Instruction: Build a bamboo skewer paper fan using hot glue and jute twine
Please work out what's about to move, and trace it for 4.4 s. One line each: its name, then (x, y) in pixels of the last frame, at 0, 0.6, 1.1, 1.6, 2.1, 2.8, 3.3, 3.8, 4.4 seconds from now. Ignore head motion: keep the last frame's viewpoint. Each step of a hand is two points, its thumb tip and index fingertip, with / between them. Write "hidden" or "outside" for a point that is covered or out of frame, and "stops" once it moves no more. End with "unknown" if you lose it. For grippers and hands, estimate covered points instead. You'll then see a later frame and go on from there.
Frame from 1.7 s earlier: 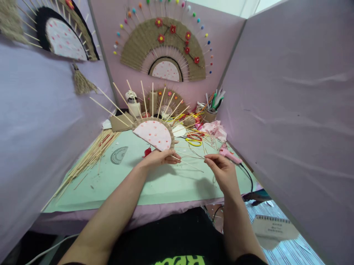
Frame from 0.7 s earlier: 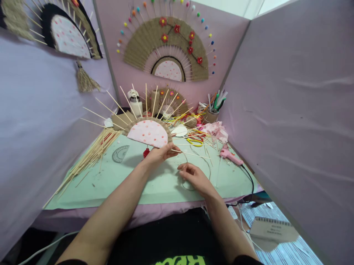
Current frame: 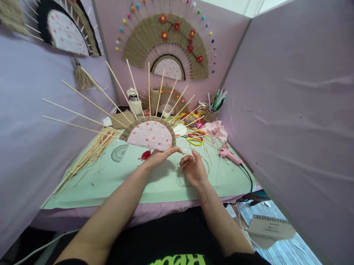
left hand: (178, 147)/(180, 150) (179, 148)/(179, 149) (177, 145)/(180, 147) (174, 142)/(178, 138) (174, 143)/(178, 138) (177, 151)/(181, 140) (176, 151)/(180, 141) (175, 149)/(180, 142) (175, 149)/(181, 146)
right hand: (191, 148)/(187, 158) (182, 153)/(182, 155) (181, 153)/(180, 155) (180, 156)/(179, 155) (182, 154)/(181, 155) (184, 154)/(184, 155) (183, 155)/(184, 157) (185, 158)/(185, 160) (179, 159)/(178, 161)

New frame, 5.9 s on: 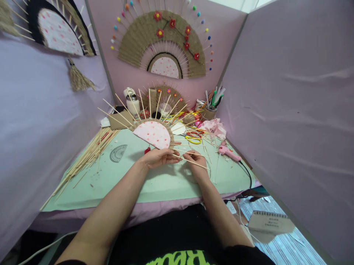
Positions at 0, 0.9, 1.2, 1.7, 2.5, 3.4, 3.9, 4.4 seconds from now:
jute twine strand: (207, 163) (193, 157) (195, 164) stops
pink hot glue gun: (227, 152) (227, 152) (226, 151) (225, 150) (212, 154) (201, 157) stops
right hand: (184, 154)/(185, 155) (201, 159)/(199, 161) (226, 152)/(226, 150) (227, 153)/(228, 150) (217, 158)/(207, 160) (205, 160)/(198, 166) stops

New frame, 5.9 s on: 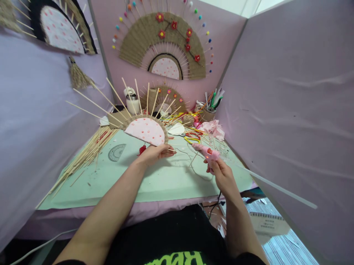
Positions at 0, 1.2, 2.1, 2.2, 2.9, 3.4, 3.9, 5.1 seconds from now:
pink dotted bamboo skewer fan: (147, 129) (140, 126) (151, 131) (154, 132) (157, 134) (155, 132) (152, 131) (148, 130)
jute twine strand: (192, 162) (190, 153) (186, 156) (185, 156) (186, 158) (187, 158) (201, 157) (204, 158)
pink hot glue gun: (209, 155) (223, 159) stops
left hand: (171, 147)/(174, 141) (162, 145)/(170, 138) (167, 152)/(176, 144) (168, 154)/(178, 146) (171, 157)/(182, 150) (171, 155)/(180, 148) (170, 152)/(177, 142) (169, 148)/(176, 141)
right hand: (212, 159)/(206, 162) (189, 156)/(189, 159) (192, 148)/(192, 150) (189, 145)/(189, 148) (184, 147)/(188, 146) (187, 148)/(189, 148) (213, 152)/(214, 152) (179, 159)/(180, 155)

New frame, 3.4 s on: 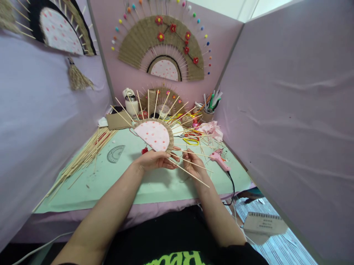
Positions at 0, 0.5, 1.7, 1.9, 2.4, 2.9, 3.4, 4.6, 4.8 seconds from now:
pink dotted bamboo skewer fan: (154, 133) (151, 132) (147, 131) stops
jute twine strand: (187, 159) (200, 158) (202, 157) (203, 158) (202, 159) (202, 157) (204, 159) (197, 162) (197, 162)
left hand: (171, 156)/(180, 149) (169, 153)/(177, 143) (168, 149)/(175, 142) (168, 149)/(175, 141) (168, 149)/(174, 139) (167, 147)/(173, 141) (168, 151)/(176, 143) (170, 144)/(176, 143) (169, 144)/(174, 144)
right hand: (186, 149)/(189, 149) (212, 153)/(212, 153) (179, 160)/(180, 156) (177, 159)/(177, 156) (175, 161)/(175, 159) (184, 154)/(185, 152) (180, 151)/(179, 148) (170, 146)/(166, 146) (168, 145)/(165, 145)

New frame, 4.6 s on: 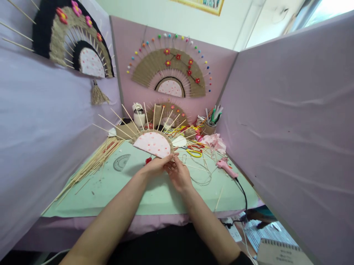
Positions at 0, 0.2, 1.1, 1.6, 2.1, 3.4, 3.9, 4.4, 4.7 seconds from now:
pink dotted bamboo skewer fan: (154, 143) (154, 142) (158, 137) (158, 137) (151, 133) (153, 139) (160, 136) (152, 139) (154, 140)
jute twine strand: (200, 173) (200, 172) (205, 170) (200, 165) (181, 163) (177, 169) (173, 173) (167, 175) (164, 177)
pink hot glue gun: (226, 168) (226, 168) (226, 168) (226, 168) (226, 168) (231, 162) (219, 161) (205, 165) (199, 167)
left hand: (174, 154)/(179, 153) (173, 154)/(178, 154) (165, 149)/(172, 137) (161, 144)/(159, 131) (154, 136)/(137, 120) (158, 145)/(155, 134) (160, 150)/(162, 140) (159, 151)/(165, 143) (160, 152)/(165, 143)
right hand: (174, 156)/(170, 156) (172, 155)/(169, 155) (172, 170)/(170, 160) (224, 196)/(222, 197) (211, 177)/(208, 175) (232, 164)/(234, 163) (211, 165)/(200, 163) (196, 173)/(188, 173) (190, 173)/(183, 169)

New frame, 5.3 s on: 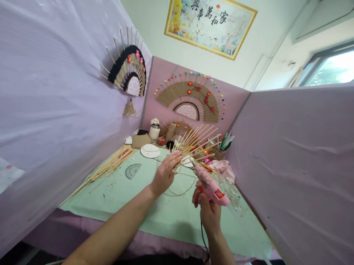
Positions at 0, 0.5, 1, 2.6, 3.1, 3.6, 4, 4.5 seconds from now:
pink dotted bamboo skewer fan: (175, 155) (180, 150) (180, 149) (180, 149) (180, 150) (180, 152) (176, 157) (174, 158)
jute twine strand: (179, 194) (182, 193) (183, 193) (183, 193) (183, 193) (187, 192) (187, 192) (186, 186)
pink hot glue gun: (211, 186) (207, 175) (206, 172) hidden (207, 171) (233, 182) (238, 200) (246, 204)
left hand: (175, 167)/(182, 157) (178, 160)/(181, 148) (179, 159)/(181, 146) (179, 159)/(182, 146) (180, 159)/(182, 146) (179, 162)/(182, 149) (176, 168)/(187, 164) (178, 173)/(186, 172)
right hand: (201, 190)/(197, 187) (197, 179)/(195, 176) (196, 177)/(194, 174) unknown

